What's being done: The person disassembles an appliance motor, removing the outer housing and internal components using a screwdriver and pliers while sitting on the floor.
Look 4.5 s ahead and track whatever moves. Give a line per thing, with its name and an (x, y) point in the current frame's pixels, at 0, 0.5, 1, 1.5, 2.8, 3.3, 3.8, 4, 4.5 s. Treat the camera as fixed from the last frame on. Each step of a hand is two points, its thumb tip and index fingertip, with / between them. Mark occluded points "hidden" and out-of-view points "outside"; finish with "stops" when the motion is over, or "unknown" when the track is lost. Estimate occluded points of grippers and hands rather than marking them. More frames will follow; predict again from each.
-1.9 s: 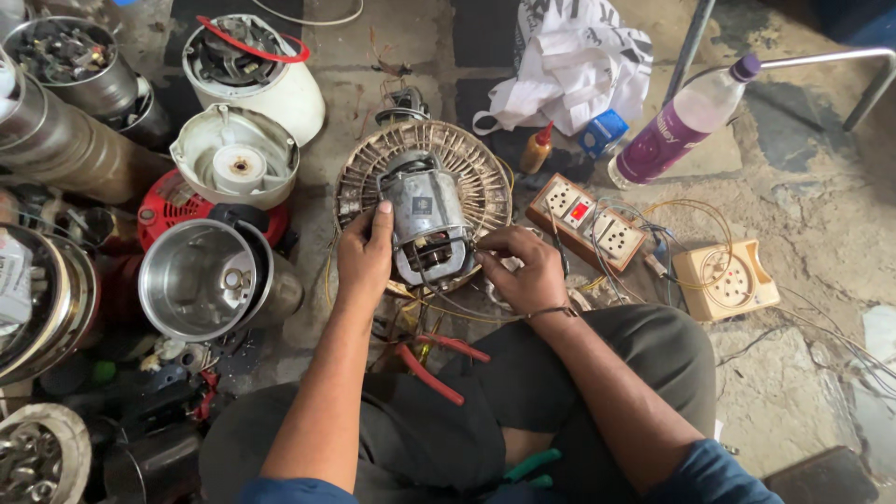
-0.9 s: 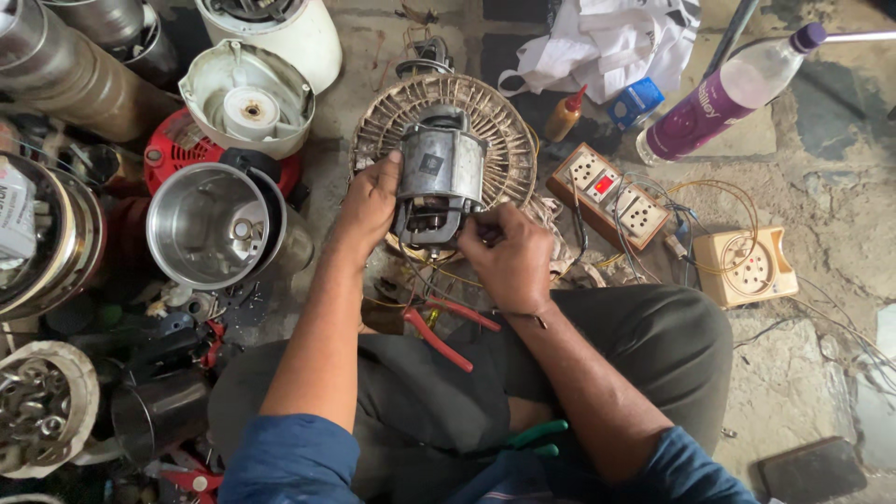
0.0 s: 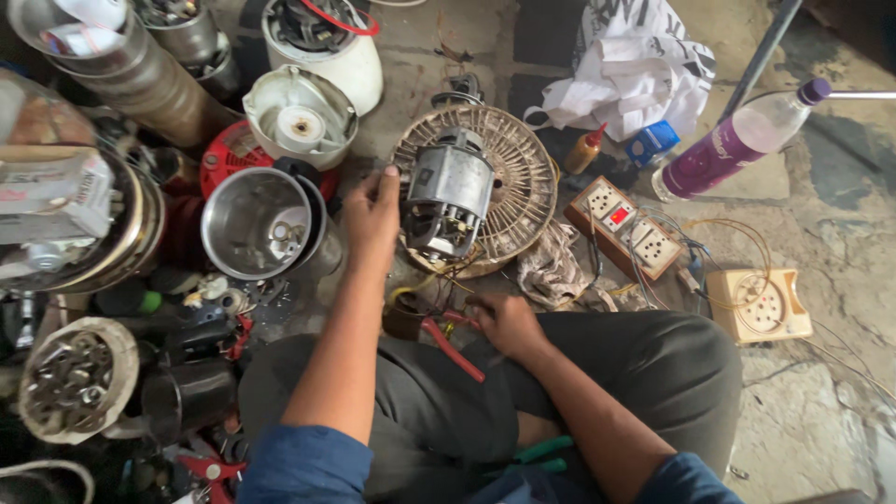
small yellow screwdriver: (449, 328) (461, 311) (471, 295) (466, 295) (440, 295) (447, 296) (475, 252) (479, 272) (488, 328)
left hand: (392, 168)/(390, 170) (455, 238)/(416, 185) (460, 233)/(421, 181) (440, 231)/(425, 183) (443, 235)/(422, 190) (443, 235)/(421, 195) (407, 207)/(406, 187) (379, 210)/(390, 184) (457, 289)/(460, 267)
right hand: (481, 311)/(474, 296) (443, 309)/(473, 306) (483, 274)/(489, 273) (476, 288)/(465, 271) (459, 273)/(447, 254) (467, 272)/(450, 265) (453, 246)/(472, 217) (489, 205)/(488, 201) (477, 290)/(468, 282)

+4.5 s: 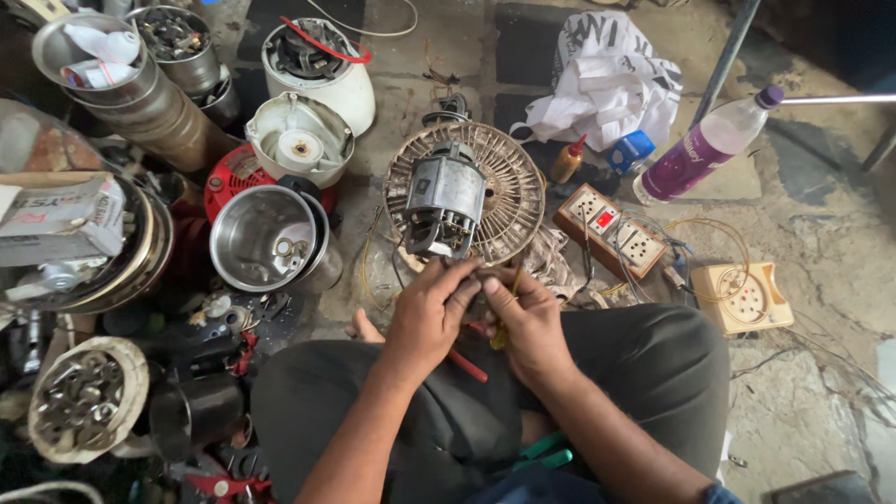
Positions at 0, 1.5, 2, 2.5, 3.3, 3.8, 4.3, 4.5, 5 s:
silver electric motor: (444, 200) (444, 200) (444, 200) (450, 191) (425, 182) (418, 168) (435, 163) (436, 158) (443, 119)
small yellow screwdriver: (505, 311) (573, 251) (578, 247) hidden hidden hidden hidden hidden (530, 165)
left hand: (473, 281)/(476, 260) (334, 304)/(334, 299) (355, 296)/(357, 281) (472, 179)/(398, 148) (371, 164)/(424, 157) (370, 171)/(416, 151) (404, 173)/(430, 163) (401, 172)/(430, 162) (466, 154)/(415, 108)
right hand: (491, 283)/(481, 277) (560, 244)/(571, 253) (565, 254)/(579, 232) (531, 286)/(528, 264) (508, 289)/(512, 275) (509, 299)/(509, 281) (506, 238)/(501, 231) (520, 228)/(521, 176) (510, 138)/(513, 104)

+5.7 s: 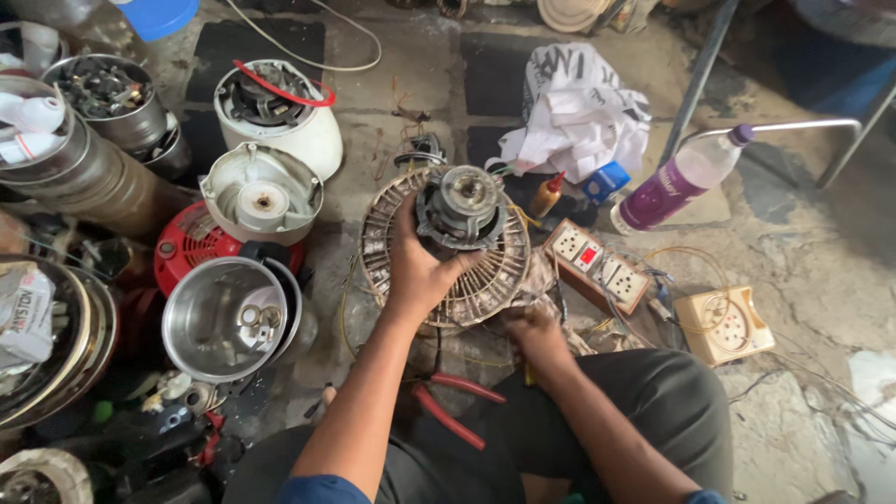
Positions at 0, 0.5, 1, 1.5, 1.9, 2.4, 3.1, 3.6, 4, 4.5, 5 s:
silver electric motor: (459, 210) (447, 233) (459, 210) (442, 208) (442, 208) (442, 208) (442, 208) (442, 208) (442, 208) (442, 208) (440, 187)
small yellow screwdriver: (528, 367) (530, 355) (533, 342) (536, 328) (520, 333) (501, 338) stops
large green-handled screwdriver: hidden hidden hidden hidden hidden hidden hidden (836, 339) (836, 339) (543, 270) (566, 292)
dirty beige rag: (540, 287) (540, 287) (540, 287) (540, 287) (540, 287) (540, 287) (540, 287) (622, 293) (625, 319) (572, 302) (572, 302)
left hand: (485, 254)/(420, 190) (391, 237)/(448, 224) (409, 224)/(493, 231) (389, 254)/(438, 264) (230, 314)/(283, 308) (299, 289)/(331, 299) (459, 358)/(455, 346) (655, 324)/(647, 283) (708, 379)/(698, 349) (470, 392)/(464, 362) (477, 240)/(399, 172)
right hand: (512, 322)/(510, 315) (518, 278)/(528, 241) (484, 211)/(502, 186) (524, 268)/(522, 265) (454, 402)/(463, 373) outside (706, 413)/(711, 385) (675, 487)/(676, 463) (713, 304)/(705, 281) (520, 298)/(526, 289) (538, 274)/(546, 268)

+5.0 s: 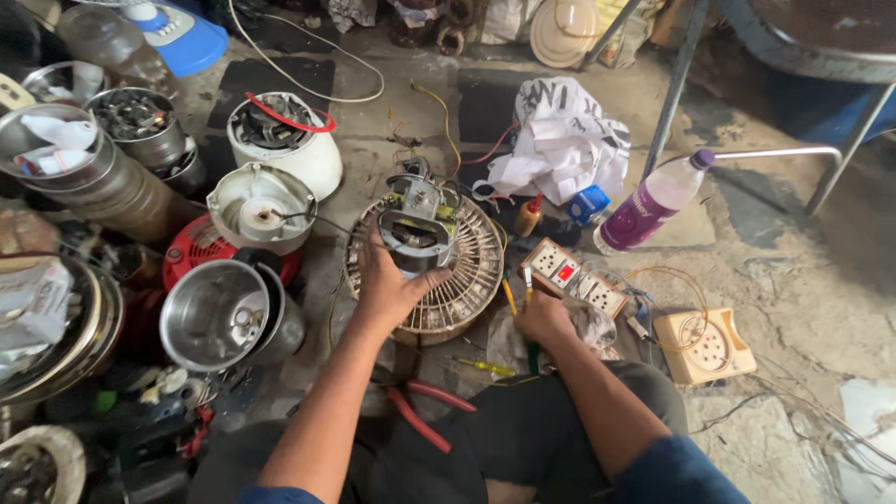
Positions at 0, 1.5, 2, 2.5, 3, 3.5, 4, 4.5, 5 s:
large green-handled screwdriver: (531, 325) (334, 215) (330, 220) (334, 216) (314, 206) (314, 189) (314, 185) (319, 181) (321, 188)
right hand: (519, 309)/(527, 304) (490, 201)/(502, 150) (481, 200)/(494, 155) (468, 183)/(464, 142) (460, 137)/(447, 180) (449, 140)/(441, 188) (455, 144)/(441, 177) (474, 132)/(457, 172) (452, 127)/(429, 165)

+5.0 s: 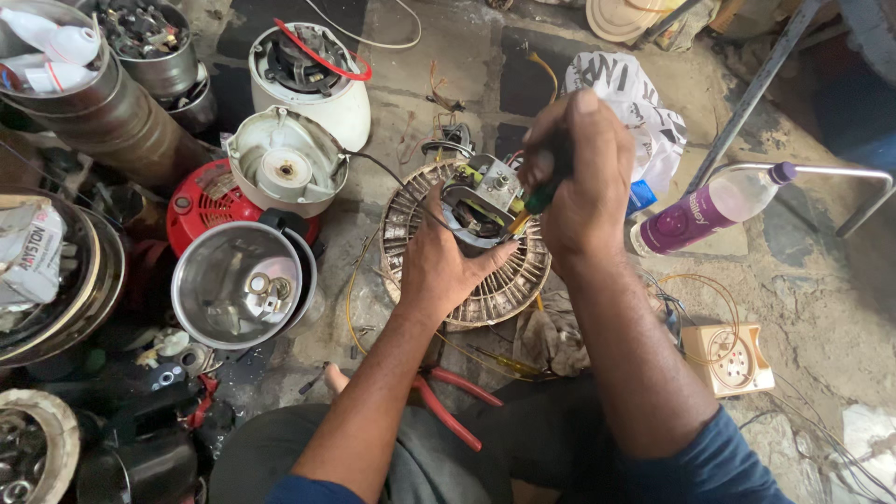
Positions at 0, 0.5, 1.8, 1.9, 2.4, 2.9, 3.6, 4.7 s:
silver electric motor: (483, 202) (480, 204) (479, 207) (481, 206) (485, 208) (487, 208) (487, 207) (474, 223)
large green-handled screwdriver: (539, 197) (532, 198) (557, 197) (545, 201) (543, 203) (552, 201) (549, 204) (566, 309)
left hand: (515, 250)/(442, 179) (511, 247)/(439, 177) (515, 257)/(440, 181) (516, 257)/(441, 180) (517, 261)/(442, 176) (518, 257)/(441, 178) (503, 260)/(453, 180) (428, 225)/(428, 215)
right hand: (592, 96)/(538, 141) (609, 113)/(535, 140) (634, 114)/(557, 173) (628, 112)/(560, 161) (555, 132)/(543, 149) (546, 208)/(547, 150) (558, 210)/(548, 160) (533, 267)/(522, 228)

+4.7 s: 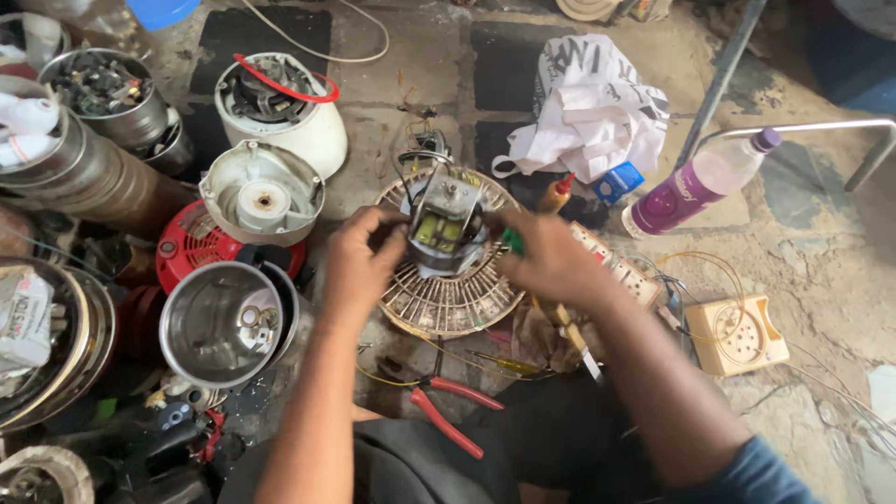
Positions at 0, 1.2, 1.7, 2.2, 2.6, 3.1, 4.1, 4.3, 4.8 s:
large green-handled screwdriver: (549, 297) (540, 172) (522, 174) (514, 173) (530, 166) stops
left hand: (402, 232)/(401, 223) (406, 223)/(407, 213) (409, 221)/(411, 213) (410, 218)/(409, 208) (409, 221)/(415, 205) (412, 221)/(411, 207) (411, 218)/(416, 204) stops
right hand: (511, 260)/(496, 222) (544, 148)/(570, 95) (561, 84)/(535, 136) (552, 72)/(514, 123) (515, 151)/(519, 112) (530, 168)/(530, 129) (544, 162)/(528, 127) (538, 163)/(518, 129) (543, 159)/(530, 125)

